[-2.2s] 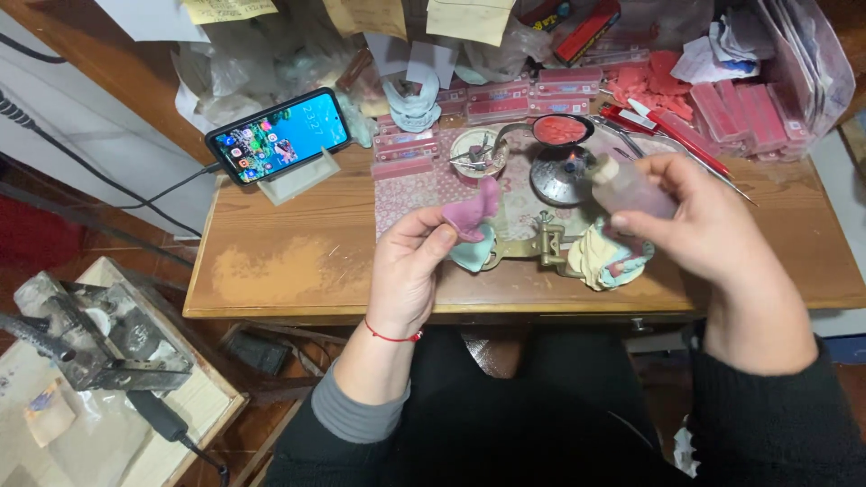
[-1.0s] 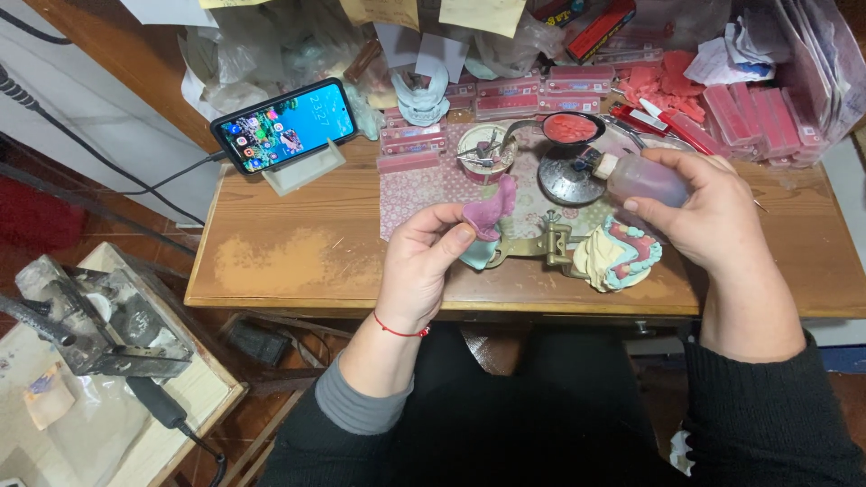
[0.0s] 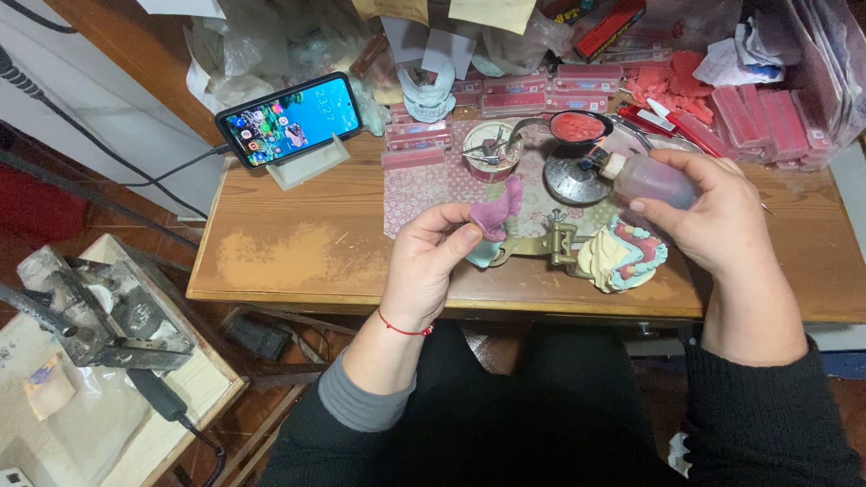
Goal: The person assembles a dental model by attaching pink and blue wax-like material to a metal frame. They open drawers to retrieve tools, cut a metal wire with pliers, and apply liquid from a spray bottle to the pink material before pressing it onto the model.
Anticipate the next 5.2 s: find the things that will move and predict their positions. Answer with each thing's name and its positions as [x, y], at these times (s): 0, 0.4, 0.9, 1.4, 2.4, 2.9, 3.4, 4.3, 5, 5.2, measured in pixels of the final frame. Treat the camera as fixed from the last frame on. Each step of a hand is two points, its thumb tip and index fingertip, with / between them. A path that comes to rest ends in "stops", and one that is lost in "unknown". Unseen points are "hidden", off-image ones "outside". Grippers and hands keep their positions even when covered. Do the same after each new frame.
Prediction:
pink wax denture plate: [497, 211] [496, 208] [526, 195] [525, 201] [528, 215] [521, 208] [520, 211] [507, 210] stops
translucent plastic alcohol torch bottle: [649, 181] [686, 191] [577, 248] [570, 241] [590, 237] [576, 252] [603, 236] [642, 173] stops
left hand: [475, 235]/[480, 215] [474, 231]/[478, 212] [500, 220]/[505, 197] [500, 226]/[505, 205] [500, 236]/[507, 213] [493, 229]/[499, 206] [491, 232]/[498, 208] [481, 232]/[488, 212] stops
right hand: [643, 214]/[660, 162] [675, 225]/[694, 171] [575, 289]/[581, 219] [564, 277]/[575, 214] [582, 265]/[594, 212] [571, 280]/[577, 228] [595, 263]/[606, 211] [643, 202]/[661, 148] [641, 204]/[662, 152] [644, 209]/[667, 155]

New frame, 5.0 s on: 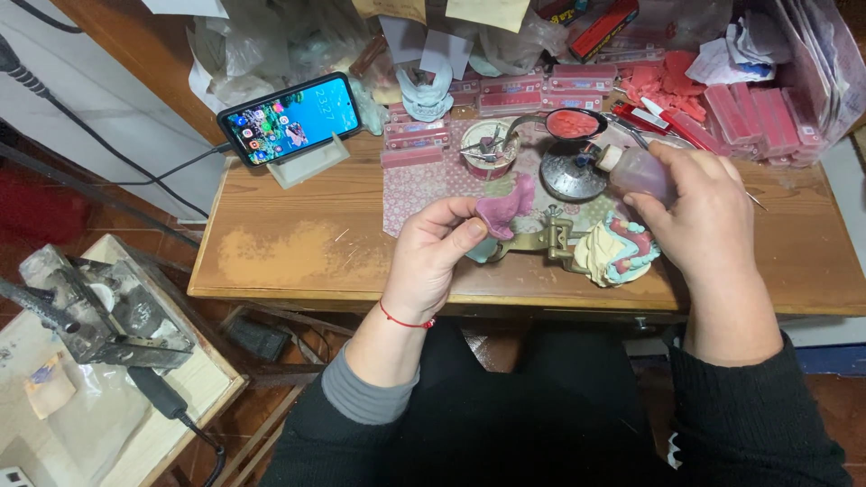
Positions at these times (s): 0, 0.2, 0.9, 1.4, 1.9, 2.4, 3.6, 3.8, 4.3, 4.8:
translucent plastic alcohol torch bottle: [637, 172] [641, 175] [569, 245] [582, 230] [581, 237] [556, 247] [635, 169] [636, 169] [640, 171] [663, 177]
left hand: [480, 229]/[487, 209] [479, 228]/[485, 207] [492, 231]/[497, 210] [489, 234]/[496, 212] [486, 232]/[493, 212] [499, 231]/[501, 214] [480, 230]/[486, 210] stops
right hand: [637, 202]/[656, 150] [639, 206]/[661, 153] [567, 282]/[572, 216] [577, 263]/[587, 205] [574, 269]/[584, 214] [543, 275]/[555, 229] [640, 197]/[657, 145] [641, 199]/[656, 146] [641, 201]/[660, 149] [644, 208]/[682, 153]

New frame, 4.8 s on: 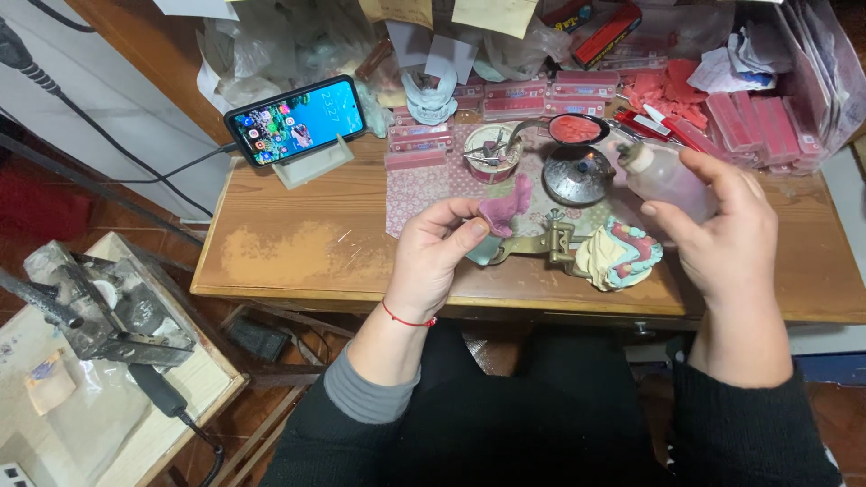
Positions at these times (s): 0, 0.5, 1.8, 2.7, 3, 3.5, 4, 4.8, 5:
pink wax denture plate: [505, 207] [527, 203] [526, 212] [518, 212] [504, 209] [505, 209] stops
translucent plastic alcohol torch bottle: [667, 181] [570, 251] [575, 244] [576, 253] [659, 191] [637, 181] [637, 182] [649, 187] [672, 189]
left hand: [482, 228]/[489, 209] [501, 226]/[506, 205] [506, 230]/[509, 215] [498, 226]/[502, 213] [479, 230]/[485, 209] [481, 231]/[486, 210] [481, 231]/[488, 210] [483, 230]/[489, 210] [486, 225]/[494, 206]
right hand: [648, 212]/[686, 158] [565, 288]/[574, 221] [554, 271]/[572, 232] [560, 277]/[575, 248] [643, 218]/[669, 173] [637, 207]/[658, 161] [638, 214]/[658, 160] [645, 214]/[675, 164] [657, 225]/[692, 161]

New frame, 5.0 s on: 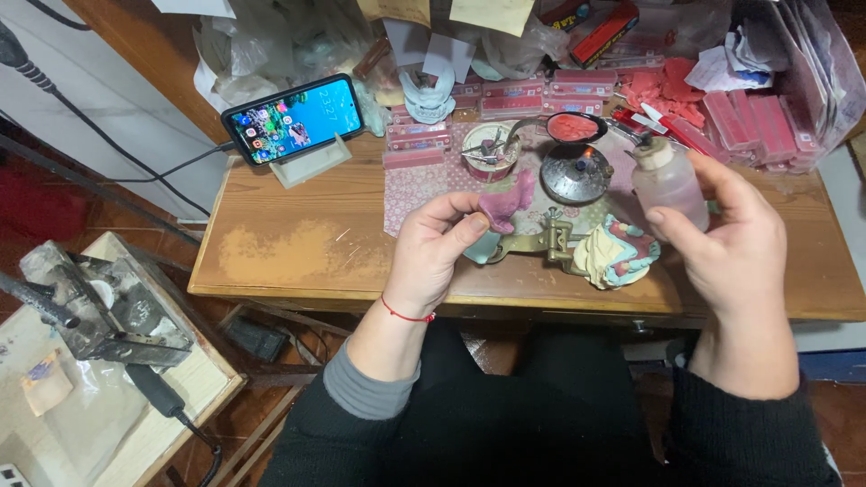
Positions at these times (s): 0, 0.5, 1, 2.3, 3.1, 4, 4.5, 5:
pink wax denture plate: [506, 203] [515, 199] [516, 203] [513, 210] [480, 215] [425, 199] [471, 244] [476, 246]
translucent plastic alcohol torch bottle: [667, 187] [563, 244] [568, 235] [573, 237] [713, 221] [844, 233] hidden hidden
left hand: [482, 224]/[490, 204] [490, 220]/[495, 200] [489, 223]/[496, 202] [489, 222]/[495, 208] [461, 229]/[467, 218] [410, 222]/[414, 207] [464, 264]/[466, 253] [465, 266]/[471, 254]
right hand: [653, 223]/[687, 159] [564, 281]/[565, 216] [566, 265]/[569, 209] [563, 262]/[574, 219] [698, 245]/[730, 200] [835, 268]/outside [673, 278]/[710, 271] [663, 271]/[691, 259]

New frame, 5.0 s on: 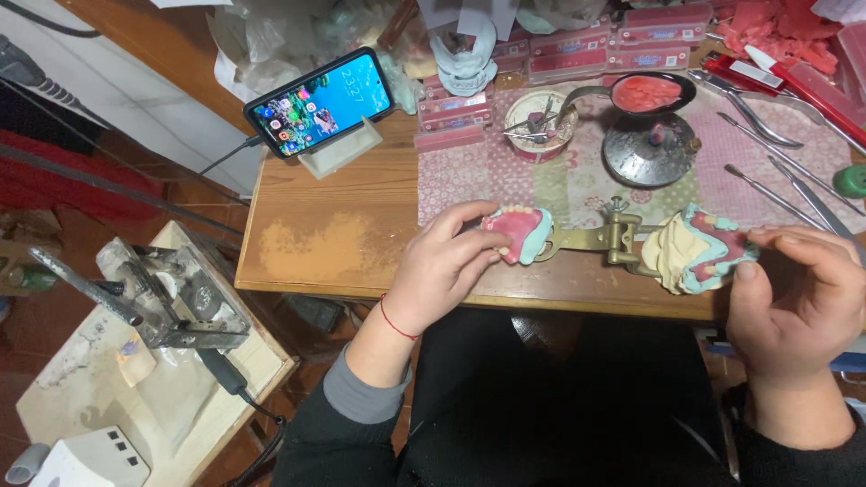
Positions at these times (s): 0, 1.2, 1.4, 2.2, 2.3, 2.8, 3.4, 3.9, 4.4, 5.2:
left hand: [499, 254]/[506, 241] [490, 244]/[485, 228] [491, 244]/[484, 231] [512, 253]/[529, 192] [512, 254]/[530, 197] stops
right hand: [749, 254]/[792, 242] [525, 239]/[509, 210] [528, 238]/[512, 209] [586, 238]/[573, 218] [586, 239]/[577, 221] [545, 249]/[549, 239] [542, 265]/[532, 244] [549, 259]/[536, 242] [554, 270]/[537, 249] [567, 260]/[531, 222]

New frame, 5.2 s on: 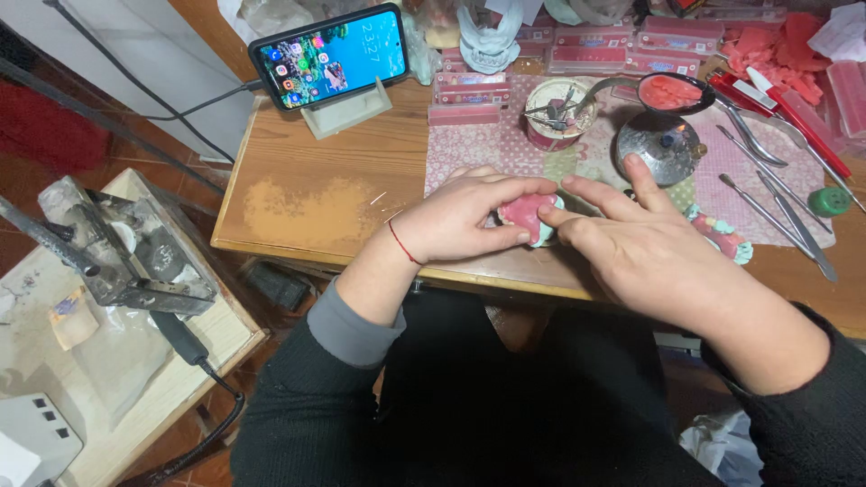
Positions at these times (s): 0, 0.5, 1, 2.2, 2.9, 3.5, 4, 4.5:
left hand: [525, 237]/[548, 187] [524, 235]/[545, 188] [525, 236]/[545, 188] [524, 237]/[545, 187] [524, 238]/[547, 190] [528, 237]/[550, 189] [532, 239]/[550, 192] [529, 238]/[546, 156]
right hand: [585, 252]/[554, 212] [578, 248]/[558, 214] [567, 259]/[551, 222] [594, 241]/[591, 228] [588, 254]/[564, 210] [566, 259]/[549, 223] [564, 262]/[545, 222] [758, 209]/[779, 204]

